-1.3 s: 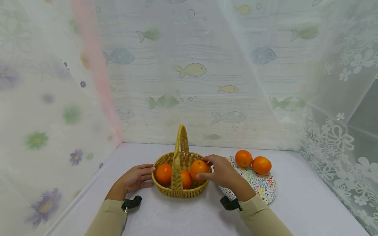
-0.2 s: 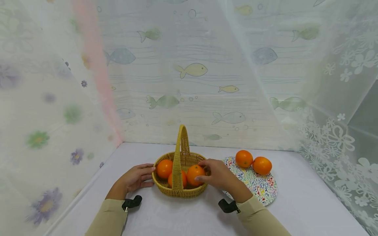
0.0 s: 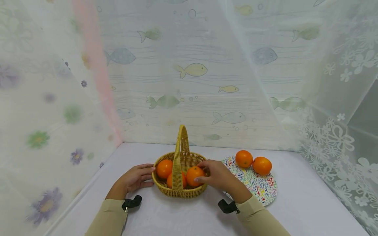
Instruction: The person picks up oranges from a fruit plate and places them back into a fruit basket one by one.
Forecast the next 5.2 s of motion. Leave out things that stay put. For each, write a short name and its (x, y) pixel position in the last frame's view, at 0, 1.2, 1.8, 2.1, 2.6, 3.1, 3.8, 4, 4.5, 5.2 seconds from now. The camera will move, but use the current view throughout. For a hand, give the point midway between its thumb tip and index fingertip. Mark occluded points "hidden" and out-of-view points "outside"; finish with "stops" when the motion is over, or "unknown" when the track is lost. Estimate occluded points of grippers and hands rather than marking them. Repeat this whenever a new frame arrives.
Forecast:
right hand: (194, 173) (195, 174) (196, 173) (197, 172) (200, 169) (206, 164) (220, 157) (226, 155) (232, 156) (234, 159)

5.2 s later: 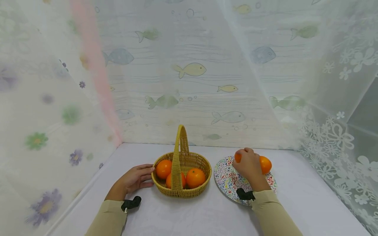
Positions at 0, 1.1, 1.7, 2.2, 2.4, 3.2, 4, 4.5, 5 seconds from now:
orange: (242, 157) (236, 157) (227, 159) (224, 162) (225, 162) (224, 160) (224, 156) stops
right hand: (234, 158) (236, 159) (228, 161) (220, 161) (221, 162) (224, 157) (219, 150) (219, 154) (219, 153)

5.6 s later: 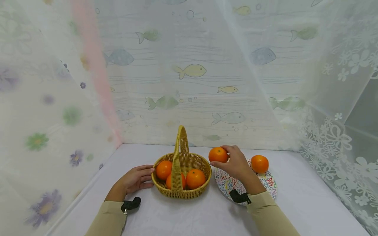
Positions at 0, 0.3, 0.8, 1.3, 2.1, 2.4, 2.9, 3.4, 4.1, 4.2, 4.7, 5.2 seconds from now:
orange: (218, 156) (216, 157) (207, 155) (197, 154) (188, 160) (186, 163) stops
right hand: (214, 155) (211, 156) (204, 155) (195, 154) (185, 160) (182, 163) (182, 164) (182, 165) (184, 162) (185, 161) (192, 162) (202, 164)

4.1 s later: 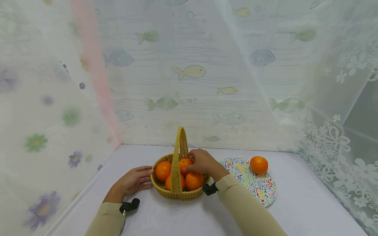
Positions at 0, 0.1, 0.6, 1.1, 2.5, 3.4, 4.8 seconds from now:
orange: (259, 165) (259, 165) (259, 165) (259, 165) (259, 165) (259, 165) (249, 161)
right hand: (184, 163) (185, 162) (192, 163) (202, 165) (256, 158) (256, 163) (247, 159)

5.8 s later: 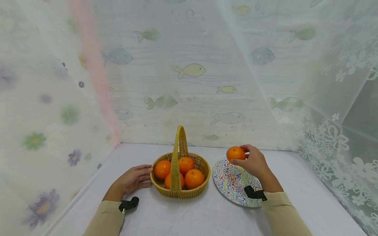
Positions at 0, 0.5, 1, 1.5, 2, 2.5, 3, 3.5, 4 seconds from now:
orange: (236, 155) (224, 152) (217, 153) (210, 156) (204, 161) (202, 162) stops
right hand: (233, 153) (223, 150) (215, 151) (208, 154) (201, 159) (199, 160) stops

